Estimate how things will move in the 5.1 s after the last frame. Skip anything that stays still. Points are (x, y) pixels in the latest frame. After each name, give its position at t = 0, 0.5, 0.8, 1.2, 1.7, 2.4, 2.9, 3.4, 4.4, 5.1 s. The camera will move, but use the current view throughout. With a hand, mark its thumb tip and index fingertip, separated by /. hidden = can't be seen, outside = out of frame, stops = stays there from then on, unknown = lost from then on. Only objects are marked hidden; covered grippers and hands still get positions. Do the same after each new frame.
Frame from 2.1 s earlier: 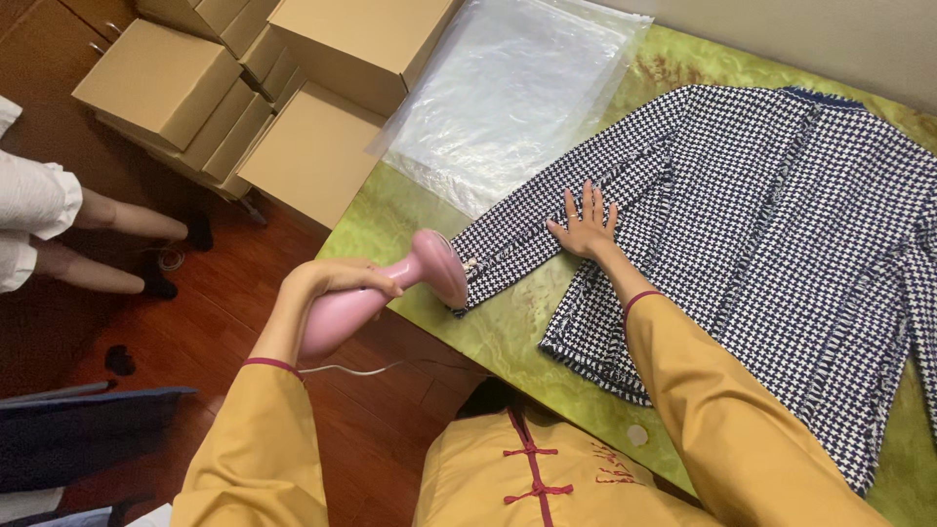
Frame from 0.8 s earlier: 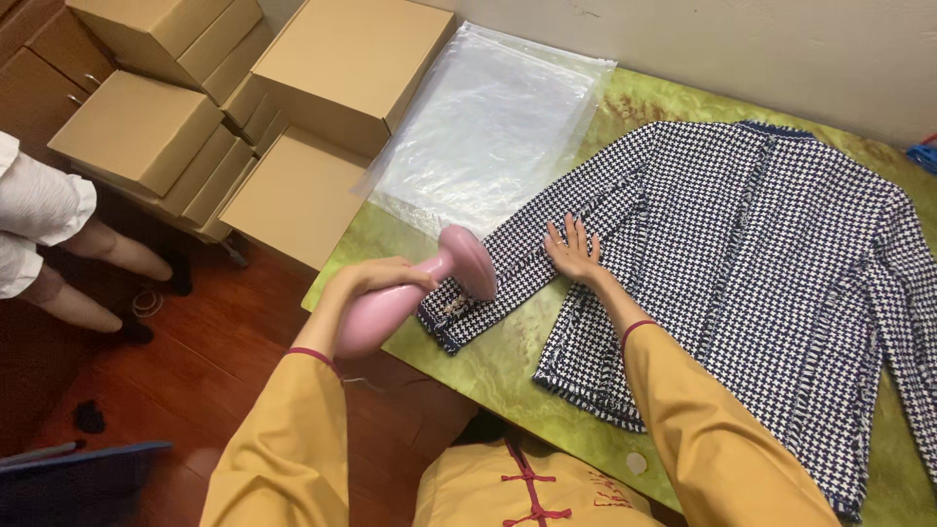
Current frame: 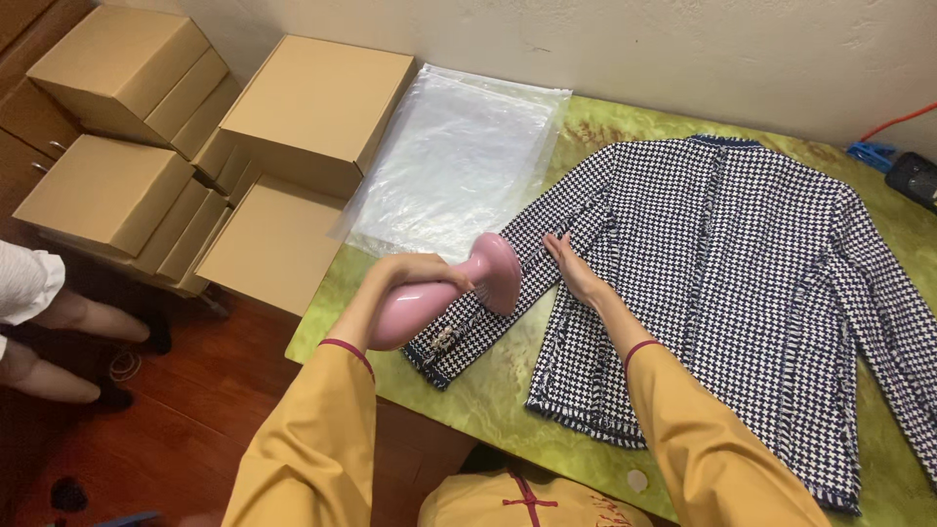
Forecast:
pink handheld garment steamer: (444, 293) (525, 255) (533, 256) (560, 219) (579, 219) (821, 394) outside outside outside outside
left hand: (470, 293)/(454, 289) (530, 219)/(530, 239) (525, 254)/(526, 225) (522, 296)/(526, 240) (526, 295)/(525, 239) (661, 285)/(659, 285) (771, 312)/(763, 311) (770, 307)/(761, 308) (522, 276)/(511, 262) (527, 271)/(506, 271)
right hand: (567, 230)/(547, 233) (520, 214)/(534, 222) (526, 228)/(536, 238) (556, 186)/(565, 198) (573, 188)/(574, 196) (767, 367)/(774, 330) outside outside (759, 315)/(757, 302) (676, 305)/(686, 287)

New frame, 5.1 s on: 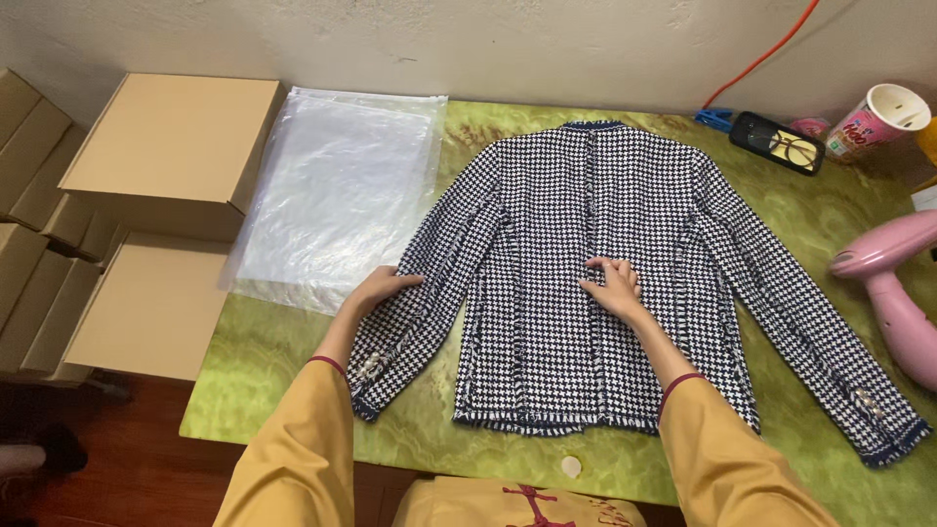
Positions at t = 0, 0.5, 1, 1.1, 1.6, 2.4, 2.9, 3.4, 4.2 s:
houndstooth jacket: (591, 274) (595, 273) (591, 276) (589, 277) (586, 275) (591, 275) (584, 277) (590, 273) (571, 284)
left hand: (430, 281)/(412, 284) (505, 197)/(509, 206) (560, 178)/(564, 177) (529, 182)/(535, 178) (519, 218)/(502, 204) (491, 235)/(476, 196) (538, 242)/(511, 212) (544, 187)/(516, 172) (536, 216)/(510, 197)
right hand: (581, 285)/(586, 265) (520, 236)/(524, 208) (535, 283)/(582, 219) (537, 320)/(553, 246) (650, 209)/(646, 210) (709, 204)/(708, 206) (691, 241)/(693, 240) (667, 209)/(687, 183) (638, 244)/(656, 220)

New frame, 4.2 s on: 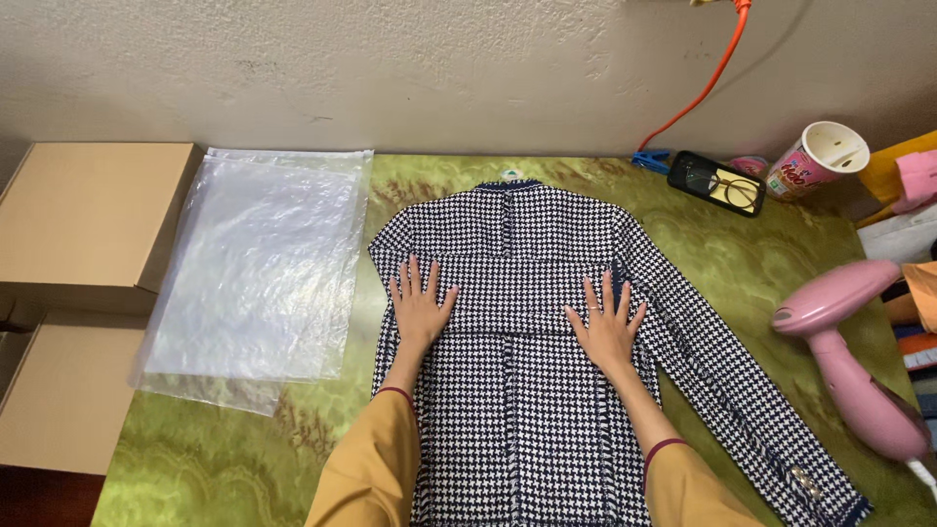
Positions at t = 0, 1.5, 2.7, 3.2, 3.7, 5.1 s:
houndstooth jacket: (511, 344) (507, 365) (511, 364) (509, 355) stops
left hand: (458, 287)/(434, 263) (694, 408)/(712, 349) (477, 242)/(471, 241) (424, 276)/(412, 270) (496, 295)/(487, 274) (368, 424)/(361, 406)
right hand: (567, 310)/(587, 281) (794, 450)/(793, 432) (568, 345)/(585, 295) (630, 347)/(623, 297) (528, 300)/(535, 273) (623, 446)/(649, 388)

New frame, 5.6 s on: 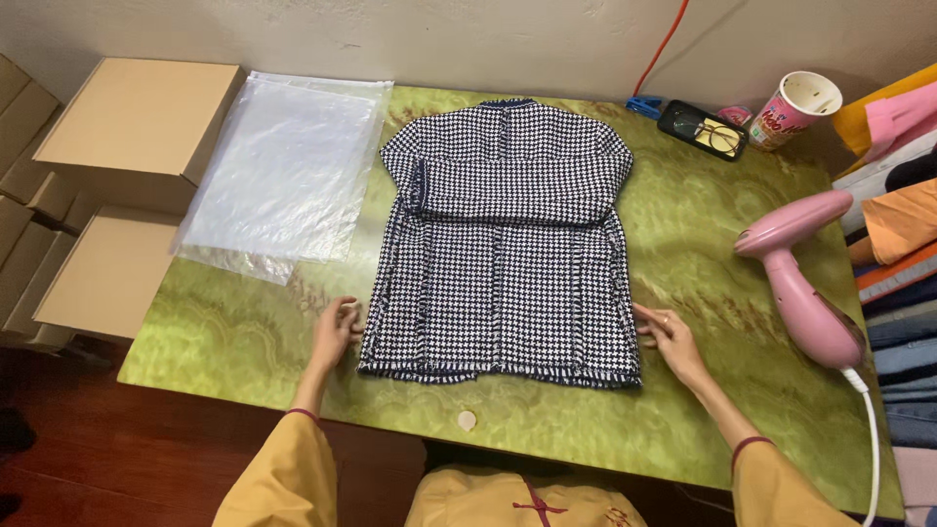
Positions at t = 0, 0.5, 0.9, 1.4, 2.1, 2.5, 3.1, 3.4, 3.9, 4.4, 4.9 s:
houndstooth jacket: (501, 242) (507, 247) (509, 264) (510, 255) (510, 234) (510, 237) (509, 239) (511, 229) (559, 216) stops
left hand: (354, 314)/(356, 300) (380, 325)/(416, 312) (400, 280)/(402, 290) (405, 221)/(400, 214) (489, 220)/(479, 198) (492, 216)/(490, 197) (407, 257)/(400, 266) (416, 224)/(401, 226) (565, 242)/(568, 216) (596, 284)/(586, 256) (545, 250)/(540, 225)
right hand: (646, 324)/(637, 306) (627, 324)/(611, 308) (630, 281)/(623, 271) (608, 220)/(623, 211) (547, 219)/(557, 196) (517, 238)/(525, 213) (556, 283)/(553, 249) (546, 273)/(552, 240) (593, 255)/(599, 242) (593, 248)/(600, 252) (539, 237)/(547, 222)

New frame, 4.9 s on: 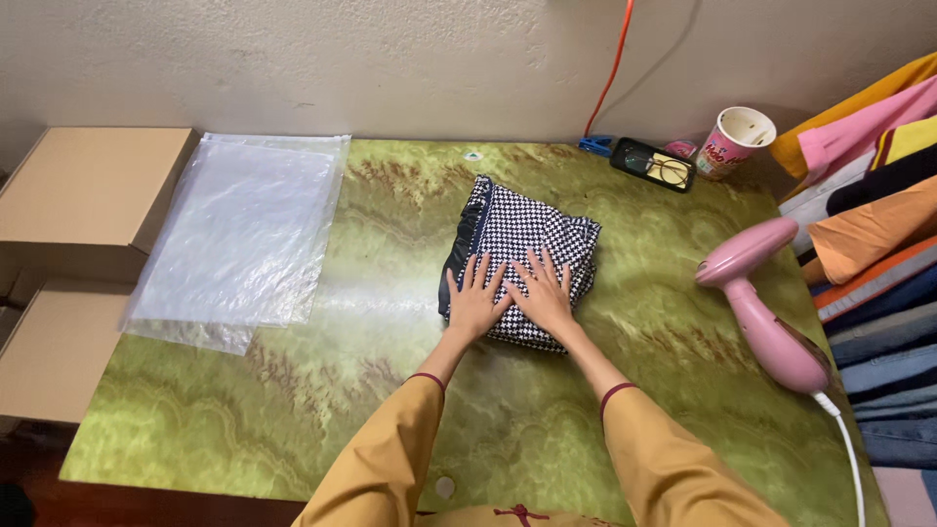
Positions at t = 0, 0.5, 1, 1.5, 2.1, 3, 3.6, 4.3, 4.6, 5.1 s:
clear plastic zip bag: (242, 231) (242, 231) (242, 231) (241, 232) (328, 260) (233, 316) (231, 310) (256, 320) (272, 326) (256, 328)
left hand: (512, 293)/(505, 268) (410, 294)/(408, 274) (284, 312)/(268, 290) (260, 290)/(265, 288) (289, 291)/(288, 308) (238, 278)/(302, 296) (272, 283)/(277, 300) (251, 220)/(253, 220) (281, 199)/(289, 208) (293, 206)/(298, 214)
right hand: (504, 281)/(512, 265) (537, 277)/(562, 259) (440, 285)/(442, 275) (380, 292)/(385, 288) (396, 265)/(428, 264) (325, 299)/(341, 281) (283, 313)/(286, 284) (280, 257)/(289, 244) (293, 203)/(293, 212) (285, 224)/(289, 237)

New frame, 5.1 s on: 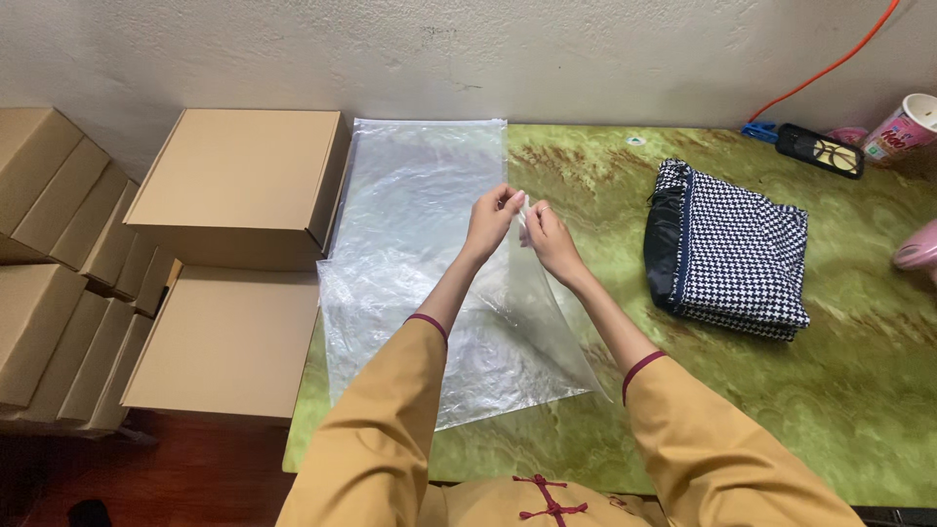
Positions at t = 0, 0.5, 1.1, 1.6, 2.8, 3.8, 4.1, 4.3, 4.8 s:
clear plastic zip bag: (457, 319) (442, 310) (445, 320) (456, 289) (434, 290) (475, 278) (497, 276) (500, 281) (512, 280)
left hand: (522, 193)/(522, 202) (412, 175)/(415, 181) (443, 178)/(447, 185) (522, 257)/(505, 243) (547, 298)/(548, 294) (517, 279)/(518, 278) (586, 286)/(585, 277) (601, 297)/(607, 290) (623, 306)/(604, 284)
right hand: (528, 211)/(525, 224) (580, 277)/(581, 284) (578, 280)/(572, 266) (572, 261)/(566, 263) (546, 294)/(548, 291) (605, 301)/(603, 306) (695, 264)/(692, 267) (774, 273)/(800, 262) (763, 280)/(777, 295)

